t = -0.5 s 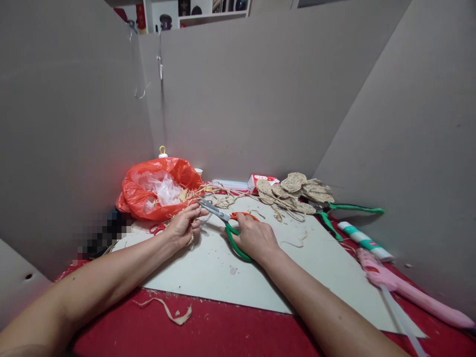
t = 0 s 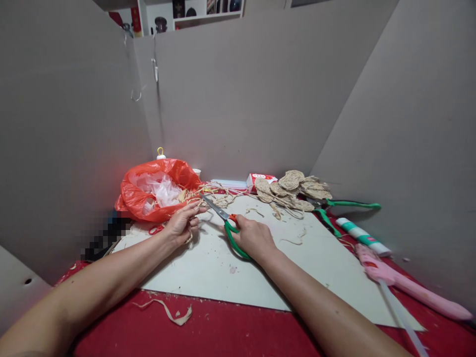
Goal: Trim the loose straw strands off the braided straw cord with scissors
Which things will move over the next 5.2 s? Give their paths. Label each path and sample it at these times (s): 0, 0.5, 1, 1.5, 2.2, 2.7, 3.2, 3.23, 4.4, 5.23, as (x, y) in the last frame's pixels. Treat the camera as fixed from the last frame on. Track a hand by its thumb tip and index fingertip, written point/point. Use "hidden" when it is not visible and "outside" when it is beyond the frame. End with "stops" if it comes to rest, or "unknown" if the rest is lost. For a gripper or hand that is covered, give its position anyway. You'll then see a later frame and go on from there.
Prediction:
green and orange handled scissors: (227, 218) (227, 219) (227, 218) (229, 218) (250, 200) (293, 191) (240, 206) (241, 204) stops
braided straw cord: (200, 205) (199, 206) (198, 206) (201, 204) (223, 220) (232, 209) (220, 223) stops
left hand: (201, 210)/(200, 205) (201, 210)/(198, 206) (201, 210)/(197, 205) (200, 210)/(198, 205) (219, 227)/(220, 223) (201, 212)/(202, 199) (220, 229)/(220, 228) (222, 229)/(220, 230) (221, 228)/(215, 228) (222, 229)/(223, 234)
right hand: (225, 225)/(235, 224) (226, 226)/(235, 219) (228, 226)/(236, 218) (228, 224)/(237, 223) (231, 211)/(243, 210) (267, 195)/(280, 199) (226, 215)/(235, 215) stops

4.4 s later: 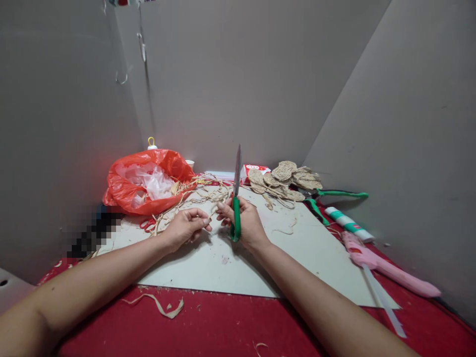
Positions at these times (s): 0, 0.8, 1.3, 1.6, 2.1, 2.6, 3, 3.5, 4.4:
green and orange handled scissors: (237, 196) (235, 195) (233, 196) (215, 211) (222, 208) (221, 210) (221, 210) (220, 209) (232, 197)
braided straw cord: (212, 215) (212, 218) (196, 203) (187, 198) (191, 197) (190, 197) (190, 198) (191, 196) (210, 214)
left hand: (212, 220)/(207, 220) (214, 222)/(215, 227) (197, 206)/(198, 211) (190, 205)/(193, 210) (195, 202)/(195, 206) (194, 201)/(194, 203) (194, 202)/(193, 204) (193, 201)/(193, 199) (211, 223)/(214, 210)
right hand: (218, 206)/(227, 207) (216, 208)/(225, 206) (222, 206)/(234, 210) (218, 222)/(223, 213) (222, 216)/(229, 208) (221, 220)/(226, 212) (222, 219)/(229, 211) (223, 218)/(229, 214) (214, 209)/(223, 207)

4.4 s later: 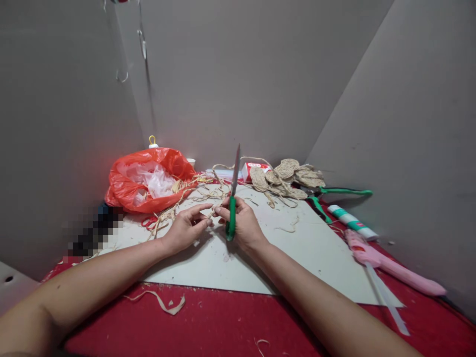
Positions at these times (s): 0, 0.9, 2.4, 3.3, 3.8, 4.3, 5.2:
green and orange handled scissors: (234, 195) (242, 191) (223, 204) (222, 207) (222, 208) (229, 201) (242, 190)
braided straw cord: (212, 212) (215, 212) (195, 200) (192, 198) (189, 196) (193, 197) (216, 211)
left hand: (213, 221)/(215, 208) (218, 221)/(218, 220) (198, 203)/(196, 201) (195, 204)/(193, 198) (194, 201)/(191, 196) (197, 202)/(193, 197) (212, 217)/(215, 221)
right hand: (216, 207)/(225, 205) (222, 204)/(231, 201) (226, 212)/(234, 204) (223, 215)/(231, 206) (222, 216)/(229, 208) (223, 209)/(235, 215) (223, 204)/(233, 202)

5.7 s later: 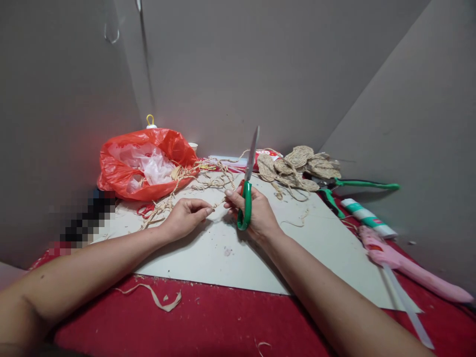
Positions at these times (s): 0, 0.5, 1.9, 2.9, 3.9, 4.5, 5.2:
green and orange handled scissors: (248, 180) (247, 180) (222, 199) (234, 187) (259, 173) (250, 178) (239, 185)
braided straw cord: (218, 204) (218, 204) (190, 186) (208, 194) (223, 200) (219, 204) (213, 205)
left hand: (213, 212)/(214, 218) (218, 208)/(221, 212) (194, 188)/(195, 191) (206, 200)/(210, 199) (213, 217)/(215, 197) (216, 209)/(217, 213) (213, 206)/(216, 213)
right hand: (224, 194)/(236, 195) (223, 196)/(234, 193) (222, 211)/(230, 201) (216, 198)/(225, 200) (233, 189)/(244, 187) (224, 195)/(235, 191) (215, 202)/(227, 199)

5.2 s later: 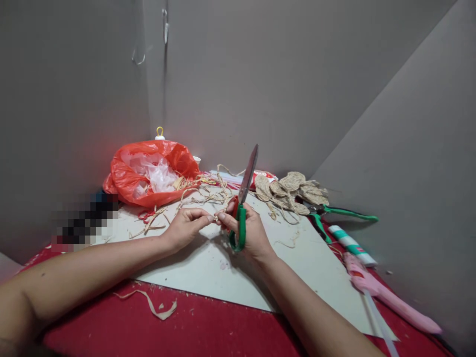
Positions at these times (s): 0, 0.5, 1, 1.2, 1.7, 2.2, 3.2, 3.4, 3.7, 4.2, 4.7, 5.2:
green and orange handled scissors: (242, 201) (246, 199) (232, 205) (238, 200) (250, 198) (241, 201) (229, 213) (227, 213) (226, 213) (237, 203) (243, 202) (239, 205)
braided straw cord: (216, 217) (218, 214) (203, 201) (215, 214) (221, 215) (206, 203) (202, 201) (200, 201) (198, 202) (213, 211) (218, 224) (210, 213)
left hand: (216, 218)/(218, 225) (214, 219)/(213, 220) (207, 210)/(206, 207) (216, 221)/(217, 222) (215, 223)/(218, 228) (207, 209)/(209, 207) (203, 208)/(204, 205) (203, 207)/(206, 208) (203, 208)/(207, 212) (209, 221)/(217, 215) (216, 231)/(221, 236) (213, 218)/(210, 221)
right hand: (218, 215)/(229, 213) (224, 210)/(234, 211) (218, 217)/(233, 220) (221, 213)/(229, 212) (228, 207)/(240, 209) (227, 210)/(236, 215) (229, 223)/(234, 216) (227, 224)/(234, 217) (226, 223)/(237, 219) (221, 213)/(229, 216) (220, 214)/(231, 212) (224, 213)/(234, 216)

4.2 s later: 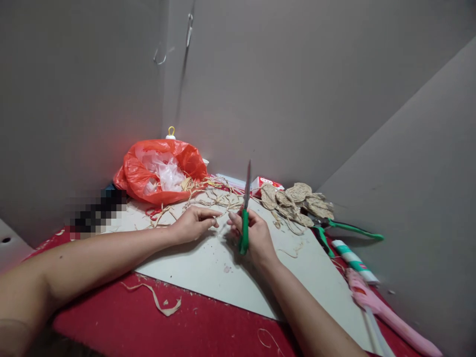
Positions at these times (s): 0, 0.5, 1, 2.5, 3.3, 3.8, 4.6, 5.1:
green and orange handled scissors: (245, 207) (253, 207) (247, 210) (229, 218) (231, 218) (229, 218) (227, 221) (227, 222)
braided straw cord: (221, 213) (226, 227) (218, 214) (201, 198) stops
left hand: (217, 222)/(225, 217) (223, 233)/(228, 239) (221, 220)/(217, 223) (208, 204)/(207, 210) (207, 204)/(206, 206) stops
right hand: (230, 215)/(236, 219) (229, 216)/(239, 215) (232, 216)/(241, 220) (229, 227)/(236, 222) (229, 229)/(238, 224) (229, 229)/(237, 223) (224, 230)/(236, 227) (224, 230)/(236, 228)

